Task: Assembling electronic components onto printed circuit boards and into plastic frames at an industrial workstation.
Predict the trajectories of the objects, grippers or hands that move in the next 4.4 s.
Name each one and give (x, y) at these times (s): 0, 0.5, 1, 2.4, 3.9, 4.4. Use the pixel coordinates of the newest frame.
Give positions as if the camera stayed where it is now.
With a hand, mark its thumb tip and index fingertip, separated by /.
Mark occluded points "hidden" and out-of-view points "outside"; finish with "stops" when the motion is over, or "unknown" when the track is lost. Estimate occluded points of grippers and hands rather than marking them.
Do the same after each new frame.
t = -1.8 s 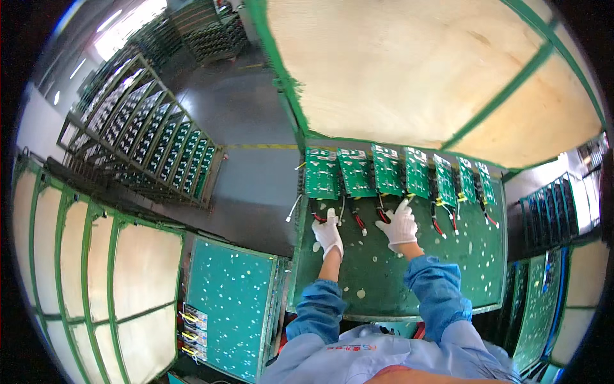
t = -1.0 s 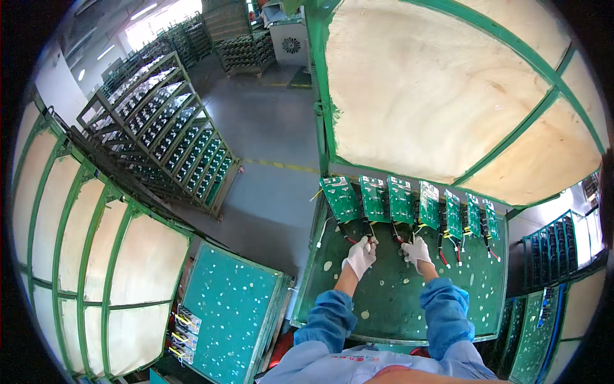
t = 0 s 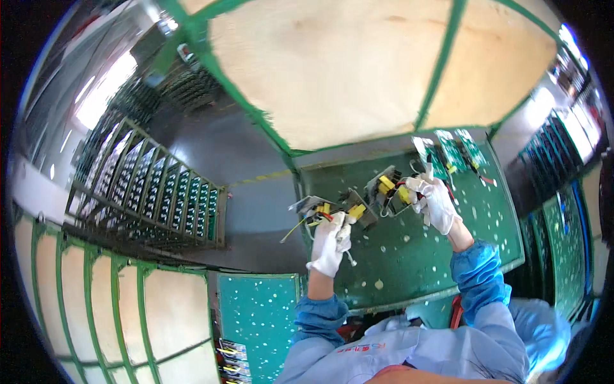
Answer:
green circuit board with wires: (315, 210) (405, 300) (489, 288) outside outside outside
green circuit board with wires: (356, 209) (451, 323) (491, 318) outside outside outside
green circuit board with wires: (383, 188) (489, 324) (493, 346) outside outside outside
green circuit board with wires: (405, 190) (535, 308) (514, 353) outside outside outside
left hand: (340, 216)/(351, 224) (399, 311)/(394, 329) (487, 295)/(478, 304) outside outside outside
right hand: (411, 181)/(413, 192) (506, 328)/(496, 324) (491, 356)/(489, 354) outside outside outside

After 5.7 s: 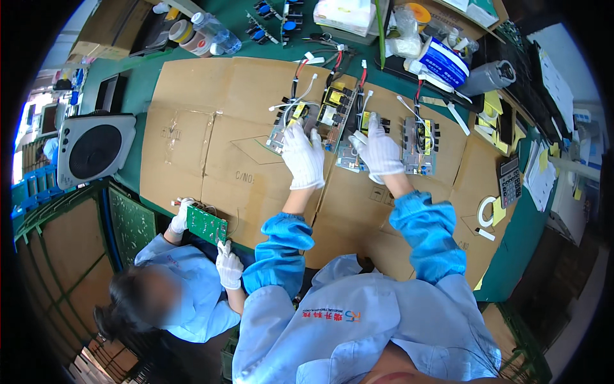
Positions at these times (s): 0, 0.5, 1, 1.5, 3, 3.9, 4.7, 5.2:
green circuit board with wires: (291, 126) (282, 115) stops
green circuit board with wires: (334, 113) (334, 113) (350, 111) (322, 125) stops
green circuit board with wires: (360, 142) (375, 141) (368, 149) stops
left hand: (314, 130)/(300, 120) (293, 105)/(275, 93) (354, 125)/(335, 115) (337, 184)/(323, 171) (360, 315)/(361, 311) (362, 306)/(364, 304) (291, 382)/outside (280, 381)/(275, 383)
right hand: (357, 139)/(378, 116) (370, 136)/(392, 124) (403, 183)/(420, 164) (371, 212)/(373, 195) (298, 324)/(296, 322) (303, 304)/(301, 301) (262, 365)/(259, 364) (251, 377)/(248, 374)

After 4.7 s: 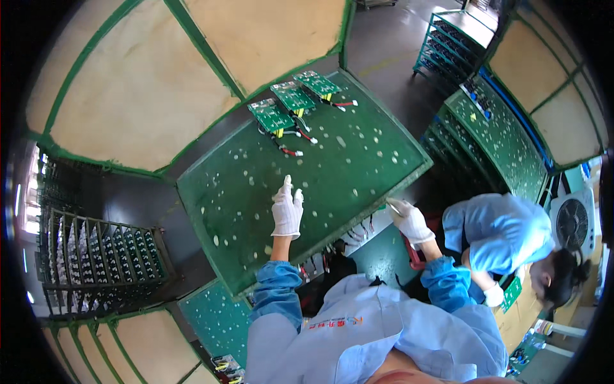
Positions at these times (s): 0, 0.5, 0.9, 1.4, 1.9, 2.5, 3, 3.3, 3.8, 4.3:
green circuit board with wires: (271, 115) (271, 115) (271, 115) (266, 121) (261, 140) (390, 246) (470, 336) (477, 362) (474, 376) (478, 380)
green circuit board with wires: (293, 97) (293, 97) (287, 99) (288, 103) (325, 141) (477, 314) (479, 376) outside outside outside
green circuit board with wires: (318, 84) (318, 84) (323, 89) (324, 92) (356, 145) (491, 312) outside outside outside outside
left hand: (297, 192)/(288, 177) (296, 162)/(295, 150) (292, 166)/(293, 153) (276, 160)/(275, 157) (231, 126)/(239, 135) (378, 199)/(372, 214) (481, 321)/(470, 320) (483, 353)/(476, 348) (488, 366)/(479, 365) (494, 371)/(488, 372)
right hand: (391, 212)/(388, 201) (326, 118)/(330, 114) (299, 140)/(314, 125) (303, 118)/(304, 128) (347, 128)/(340, 142) (473, 315)/(461, 320) outside/(447, 383) outside outside outside

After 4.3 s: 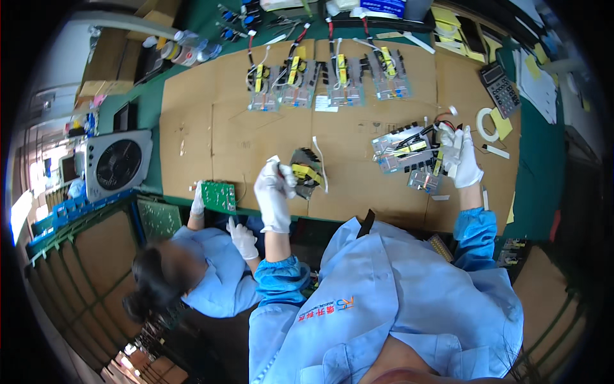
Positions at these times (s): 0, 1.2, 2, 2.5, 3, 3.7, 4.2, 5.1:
green circuit board with wires: (306, 173) (293, 161) (225, 99) (222, 91) (230, 83) (230, 83) hidden hidden
green circuit board with wires: (403, 150) (394, 149) (428, 65) (429, 66) (429, 66) (429, 66) hidden hidden
green circuit board with wires: (426, 175) (430, 176) (430, 176) (428, 174) (454, 165) (460, 75) hidden hidden
green hinged shelf panel with plywood underside: (319, 369) (319, 369) (319, 369) (319, 369) (319, 369) (319, 369) (319, 369) outside
left hand: (268, 163)/(282, 165) (282, 174)/(288, 153) (227, 103)/(215, 106) (211, 89)/(204, 88) (316, 171)/(317, 157) (344, 219)/(338, 211) (324, 317)/(312, 323) outside
right hand: (465, 125)/(446, 125) (412, 143)/(407, 135) (434, 78)/(445, 78) (431, 161)/(445, 157) (463, 144)/(469, 144) (465, 82)/(471, 72) (346, 238)/(341, 231) (313, 296)/(310, 296)

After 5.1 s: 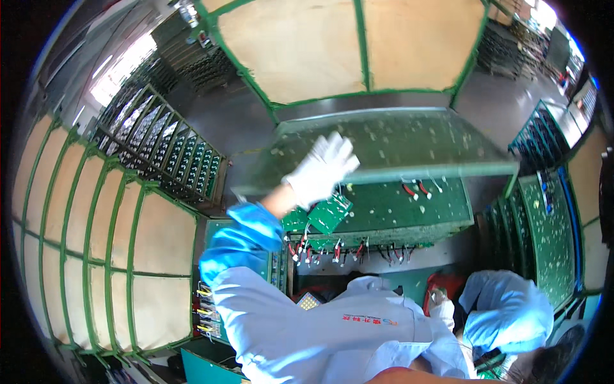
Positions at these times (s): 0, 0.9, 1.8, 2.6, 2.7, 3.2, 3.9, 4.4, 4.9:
green circuit board with wires: (293, 220) (293, 220) (298, 213) (318, 216) (318, 216) (315, 216) (309, 210) (382, 280) (429, 318)
green circuit board with wires: (329, 213) (329, 213) (333, 211) (344, 189) (338, 190) (339, 197) (400, 203) (412, 328) (397, 379)
green hinged shelf panel with plywood underside: (374, 144) (271, 90) (271, 90) (271, 90) (271, 90) (271, 90) (271, 90) (271, 90) hidden
left hand: (333, 177)/(353, 158) (303, 174)/(295, 158) (298, 217)/(291, 216) (321, 231)/(317, 222) (319, 229)/(315, 220) (317, 227)/(309, 215) (296, 204)/(304, 202) (383, 263)/(386, 270) (436, 322)/(432, 328)
right hand: (431, 296)/(434, 292) (398, 257)/(399, 252) (343, 221)/(351, 226) (342, 205)/(348, 201) (342, 203)/(348, 199) (340, 213)/(355, 211) (391, 228)/(394, 217) (405, 332)/(403, 324) (393, 375)/(393, 369)

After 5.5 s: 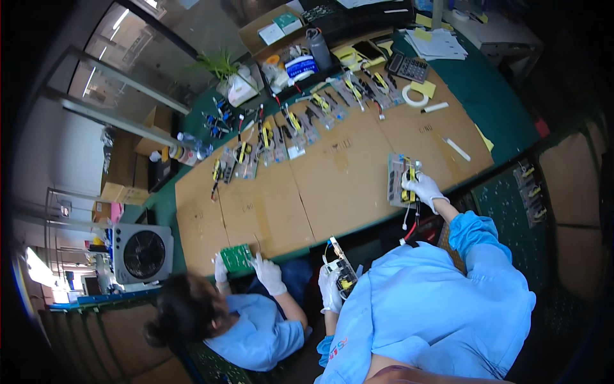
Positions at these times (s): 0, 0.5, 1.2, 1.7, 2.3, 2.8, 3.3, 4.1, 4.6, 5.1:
green circuit board with wires: (342, 274) (333, 183) (335, 180) (333, 180) (332, 182) (332, 182) (331, 183) (331, 184) (334, 181) (335, 179)
green circuit board with wires: (404, 180) (366, 154) (375, 153) stops
gray desk calculator: (407, 67) (407, 67) (407, 67) (404, 66) (409, 69) (411, 69) (404, 57) (394, 38) stops
white tape roll: (415, 95) (415, 95) (415, 95) (415, 95) (415, 95) (415, 95) (415, 95) (415, 95) (408, 98) (405, 72)
yellow sticky note pad: (423, 87) (423, 87) (423, 87) (423, 87) (423, 87) (423, 87) (423, 87) (423, 87) (418, 90) (416, 66)
left hand: (335, 272)/(335, 267) (337, 190)/(323, 191) (341, 181)/(327, 179) (338, 182)/(326, 182) (336, 186)/(325, 183) (336, 185)/(325, 181) (336, 185)/(325, 183) (336, 188)/(326, 185) (338, 182)/(327, 184) (342, 178)/(328, 179)
right hand: (400, 186)/(405, 181) (369, 165)/(378, 158) (394, 123)/(399, 126) (389, 84)/(386, 64) (417, 61)/(420, 62) (434, 70)/(435, 77) (427, 62)/(426, 69) (424, 59)/(419, 62) (419, 119)/(413, 104) (416, 88)/(415, 76)

